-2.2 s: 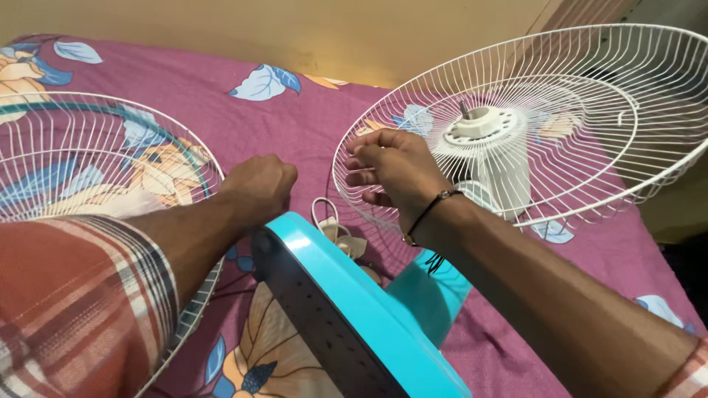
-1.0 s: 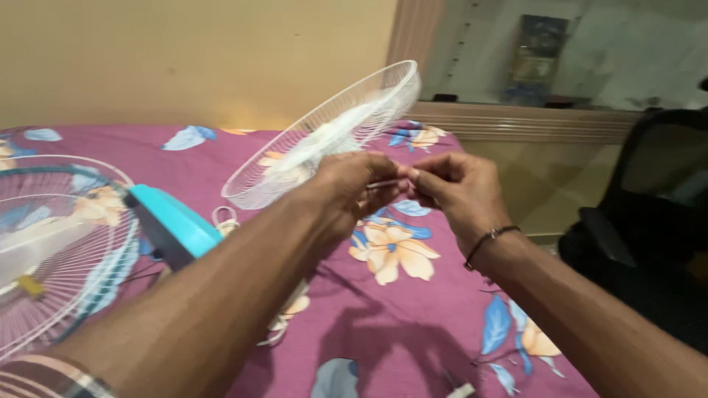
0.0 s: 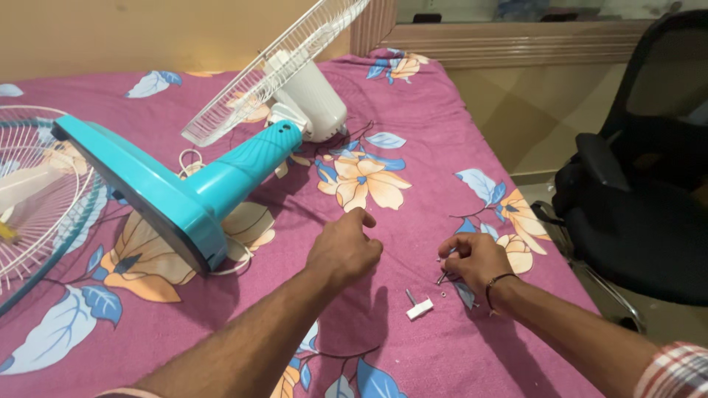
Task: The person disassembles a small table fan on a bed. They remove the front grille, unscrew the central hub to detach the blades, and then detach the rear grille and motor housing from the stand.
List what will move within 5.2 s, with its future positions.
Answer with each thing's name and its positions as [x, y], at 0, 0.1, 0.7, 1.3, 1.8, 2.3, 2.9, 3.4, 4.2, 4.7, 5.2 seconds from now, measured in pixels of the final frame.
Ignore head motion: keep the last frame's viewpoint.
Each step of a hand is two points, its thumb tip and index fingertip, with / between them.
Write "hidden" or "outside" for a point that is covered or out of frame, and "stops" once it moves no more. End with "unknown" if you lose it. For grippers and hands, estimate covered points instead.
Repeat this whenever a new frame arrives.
teal table fan body with white rear grille: [243, 166] [243, 166] [243, 166] [236, 171] [217, 161] [197, 131] [217, 143] [235, 150] [176, 154] [279, 195] [300, 202]
left hand: [374, 245]/[366, 222] [375, 242]/[368, 217] [197, 128]/[185, 86] outside outside [45, 208]/[49, 192] [94, 190]/[147, 200] [121, 185]/[146, 191] [52, 197]/[93, 191] [186, 273]/[190, 256] [229, 291]/[230, 276]
right hand: [446, 264]/[443, 255] [450, 259]/[447, 249] [302, 185]/[301, 181] [100, 212]/[159, 148] [113, 208]/[156, 172] [116, 137]/[168, 119] [143, 160]/[188, 141] [200, 190]/[231, 153] [145, 201]/[175, 154] [304, 274]/[322, 237] [344, 278]/[357, 246]

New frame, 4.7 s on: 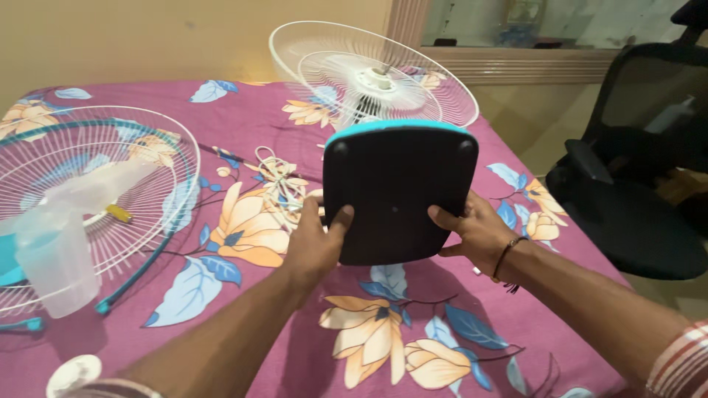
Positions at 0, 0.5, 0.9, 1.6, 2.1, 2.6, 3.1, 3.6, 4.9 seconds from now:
teal table fan body with white rear grille: [393, 160] [408, 168] [397, 178] [392, 176] [393, 178] [404, 143] [451, 104] [447, 132] [426, 173]
left hand: [349, 209]/[333, 205] [368, 228]/[354, 224] [362, 236]/[346, 232] [334, 286]/[321, 267] [317, 314]/[308, 297] [297, 312]/[294, 289] [316, 296]/[315, 272] [367, 215]/[339, 191] [396, 209]/[369, 203]
right hand: [432, 209]/[431, 189] [452, 216]/[454, 197] [442, 231]/[441, 215] [456, 244]/[456, 220] [439, 237]/[439, 213] [454, 177]/[442, 177] [501, 145]/[483, 149] [491, 178]/[479, 177] [537, 262]/[532, 255]

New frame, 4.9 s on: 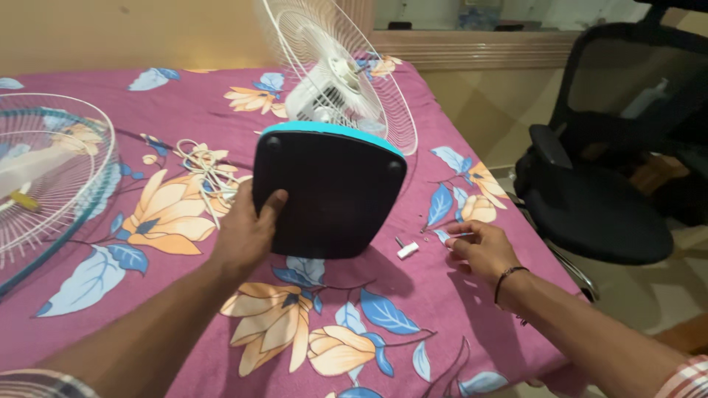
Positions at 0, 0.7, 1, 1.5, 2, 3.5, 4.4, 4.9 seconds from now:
teal table fan body with white rear grille: [332, 155] [335, 157] [333, 156] [303, 156] [327, 149] stops
translucent three-blade fan propeller: [17, 174] [17, 174] [17, 174] [17, 174] [17, 174] outside outside outside
yellow screwdriver: [23, 200] [23, 200] [23, 200] [23, 200] [23, 200] [66, 184] [123, 159] [132, 183]
left hand: [285, 189]/[268, 185] [224, 275]/[211, 251] [190, 266]/[177, 240] [167, 240]/[153, 217] [93, 237]/[68, 212] outside outside outside
right hand: [450, 244]/[448, 237] [403, 242]/[404, 218] [358, 227]/[374, 193] [327, 242]/[349, 223] [204, 248]/[214, 257] [65, 190]/[83, 188] [137, 173]/[151, 174] [145, 199]/[159, 199]

